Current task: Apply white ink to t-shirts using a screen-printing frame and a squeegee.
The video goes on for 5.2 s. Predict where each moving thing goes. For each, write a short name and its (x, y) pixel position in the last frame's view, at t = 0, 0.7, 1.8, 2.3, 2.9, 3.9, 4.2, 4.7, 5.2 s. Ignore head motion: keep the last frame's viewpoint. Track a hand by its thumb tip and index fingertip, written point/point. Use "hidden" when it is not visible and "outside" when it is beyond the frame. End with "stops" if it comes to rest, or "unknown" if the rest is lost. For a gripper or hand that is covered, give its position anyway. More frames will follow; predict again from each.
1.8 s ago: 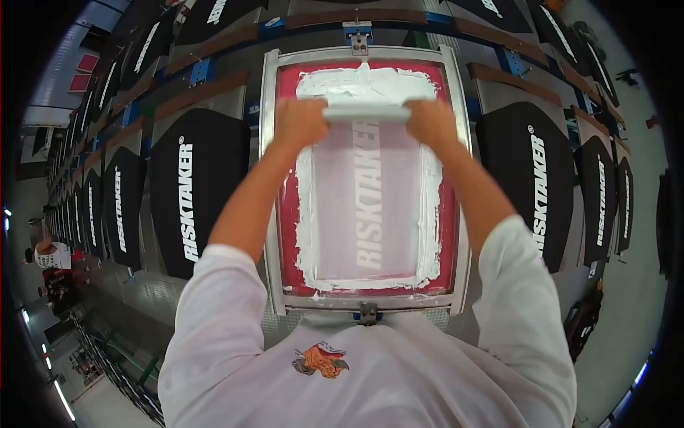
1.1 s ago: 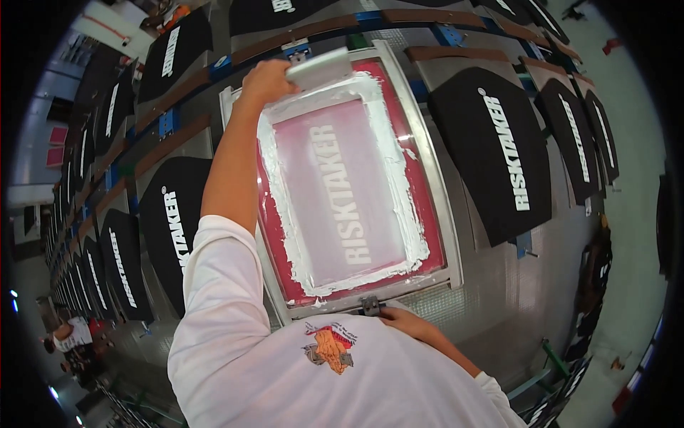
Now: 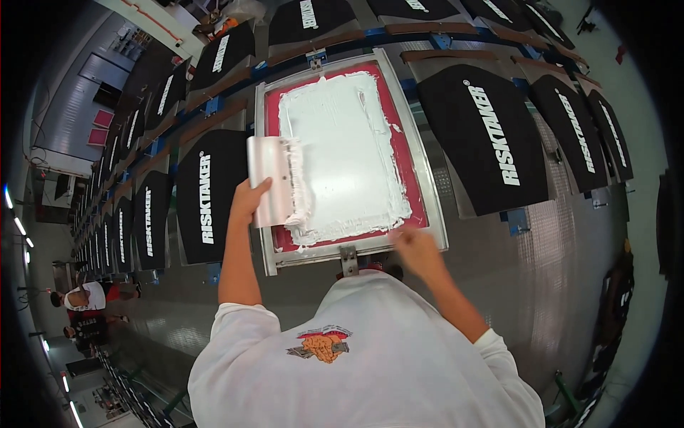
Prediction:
red screen-printing frame with metal border: (344, 155) (422, 137) (493, 132) (485, 138) (489, 128) stops
metal squeegee: (271, 181) (331, 154) (458, 85) (494, 119) (519, 191) (513, 198) (469, 78) (505, 178) (470, 66)
left hand: (271, 180)/(268, 180) (331, 159)/(325, 157) (458, 94)/(443, 83) (481, 126)/(486, 116) (500, 197)/(504, 189) (483, 207)/(488, 197) (447, 80)/(441, 76) (475, 192)/(479, 181) (464, 72)/(462, 64)
right hand: (392, 235)/(397, 235) (510, 190)/(500, 200) (532, 236)/(528, 239) (512, 242)/(515, 244) (538, 184)/(539, 173) (537, 197)/(532, 187) (495, 83)/(489, 77) (533, 177)/(528, 173) (495, 73)/(495, 51)

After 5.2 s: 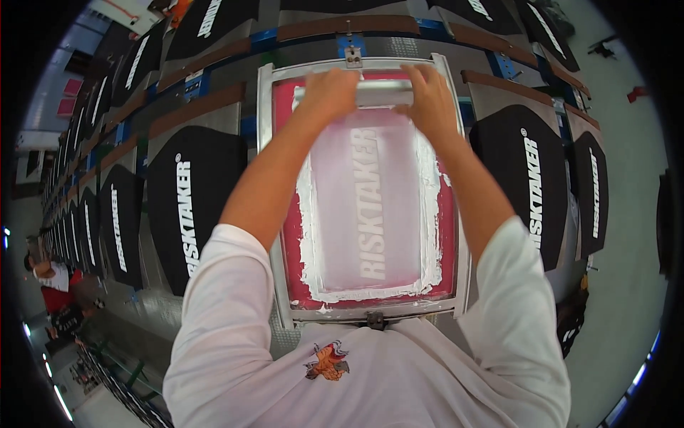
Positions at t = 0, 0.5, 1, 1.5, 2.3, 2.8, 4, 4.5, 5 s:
red screen-printing frame with metal border: (366, 187) (363, 189) (367, 178) (370, 196) (461, 187) (506, 187) (511, 189) (525, 187) (525, 187)
metal squeegee: (358, 94) (351, 76) (361, 252) (315, 226) (385, 204) (470, 195) (536, 192) (528, 262) (522, 156)
left hand: (350, 102)/(350, 88) (339, 87)/(342, 69) (343, 257)/(354, 245) (320, 231)/(294, 219) (388, 217)/(372, 202) (478, 199)/(459, 191) (525, 196)/(531, 185) (515, 268)/(520, 258) (503, 157)/(507, 150)
right hand: (401, 104)/(405, 69) (368, 330)/(368, 327) (362, 317)/(367, 310) (377, 324)/(379, 318) (528, 262)/(515, 260) (561, 238)/(550, 241) (508, 295)/(506, 292) (543, 263)/(548, 249) (540, 159)/(537, 157)

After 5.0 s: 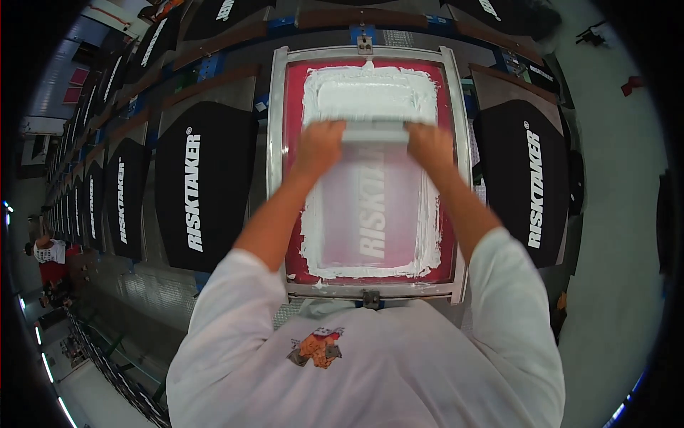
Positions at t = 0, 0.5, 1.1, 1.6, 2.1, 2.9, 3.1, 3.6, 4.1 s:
red screen-printing frame with metal border: (370, 171) (370, 171) (370, 171) (370, 171) (370, 171) (376, 172) (378, 170) (365, 167) (463, 169)
metal squeegee: (374, 133) (365, 268) (368, 265) (365, 88) (374, 50) (370, 272) (362, 252) (284, 190) (401, 182)
left hand: (335, 136)/(342, 128) (323, 272)/(333, 257) (320, 259)/(331, 246) (329, 98)/(334, 86) (363, 66)/(365, 49) (355, 272)/(367, 261) (357, 259)/(354, 244) (274, 188)/(273, 183) (405, 182)/(389, 170)
right hand: (414, 135)/(410, 133) (408, 261)/(401, 257) (410, 261)/(403, 246) (406, 98)/(399, 85) (394, 291)/(393, 296) (362, 295)/(365, 288) (361, 296)/(365, 289) (458, 243)/(457, 247) (535, 254)/(521, 253)

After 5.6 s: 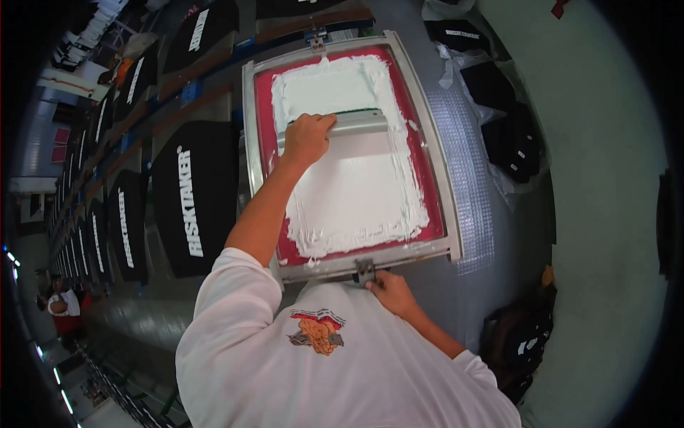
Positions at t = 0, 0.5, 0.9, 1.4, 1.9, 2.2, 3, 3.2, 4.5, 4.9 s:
metal squeegee: (333, 125) (349, 228) (358, 231) (329, 85) (352, 207) (333, 86) (325, 82) (329, 68) (347, 226) (316, 77)
left hand: (317, 130)/(328, 115) (325, 239)/(341, 220) (323, 244)/(331, 234) (296, 100)/(297, 97) (314, 213)/(317, 205) (302, 99)/(301, 94) (291, 97)/(293, 88) (319, 76)/(322, 64) (347, 232)/(347, 215) (312, 84)/(318, 76)
right hand: (365, 284)/(373, 283) (364, 275)/(368, 270) (391, 226)/(390, 220) (367, 86)/(362, 85) (394, 195)/(386, 193) (374, 86)/(365, 82) (362, 79)/(353, 73) (361, 66)/(356, 42) (358, 272)/(362, 273) (360, 286)/(370, 288)

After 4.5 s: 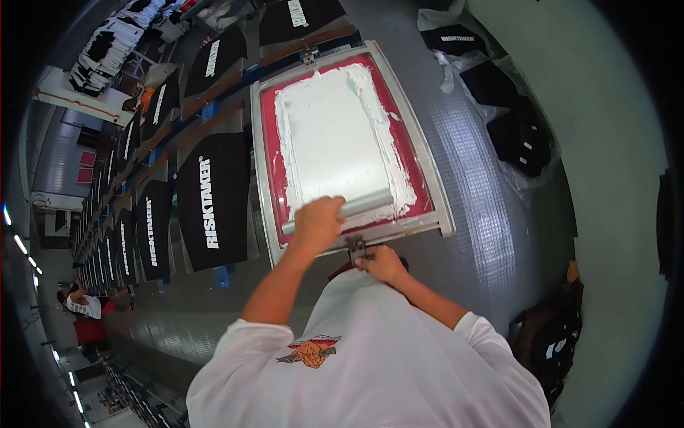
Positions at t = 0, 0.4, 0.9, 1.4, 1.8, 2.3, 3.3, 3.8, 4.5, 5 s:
red screen-printing frame with metal border: (342, 148) (342, 157) (339, 157) (335, 150) (325, 102) (305, 82) (272, 101) (275, 103) (251, 165) (280, 207)
metal squeegee: (340, 211) (310, 90) (277, 148) (264, 188) (251, 192) (251, 193) (254, 213) (267, 215) (274, 222) (316, 246)
left hand: (341, 216)/(340, 201) (307, 96)/(312, 88) (274, 145)/(270, 145) (254, 193)/(253, 191) (244, 214)/(237, 203) (247, 215)/(239, 201) (258, 237)/(242, 225) (270, 233)/(254, 229) (281, 221)/(273, 243) (319, 239)/(322, 262)
right hand: (358, 260)/(363, 263) (360, 274)/(371, 277) (402, 218)/(409, 223) (445, 170)/(442, 184) (462, 89)/(456, 101) (474, 81)/(467, 85) (419, 50)/(416, 60) (413, 35)/(414, 48) (292, 53)/(314, 62) (262, 104)/(284, 101)

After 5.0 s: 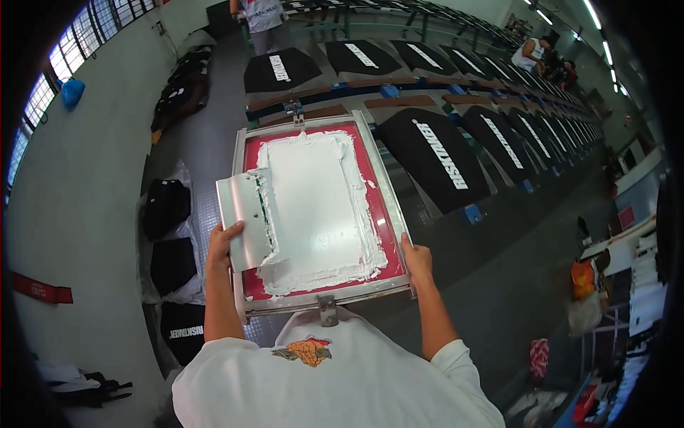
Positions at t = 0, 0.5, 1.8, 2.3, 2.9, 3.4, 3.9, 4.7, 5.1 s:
red screen-printing frame with metal border: (317, 211) (309, 198) (314, 204) (317, 206) (317, 203) (312, 202) (314, 204) (315, 197) (313, 197)
metal squeegee: (246, 220) (246, 213) (290, 164) (327, 141) (278, 136) (258, 177) (295, 135) (322, 254) (328, 274)
left hand: (242, 223)/(241, 219) (244, 215)/(241, 213) (281, 164)/(293, 156) (319, 134)/(330, 136) (273, 142)/(270, 134) (259, 176)/(250, 176) (287, 146)/(291, 135) (304, 263)/(316, 246) (294, 287)/(299, 278)
right hand: (403, 235)/(405, 257) (396, 207)/(399, 225) (346, 310)/(352, 311) (346, 311)/(352, 312) (347, 308)/(352, 310) (345, 308)/(348, 307) (346, 311)/(353, 310) (351, 294)/(355, 287) (367, 261)/(360, 259)

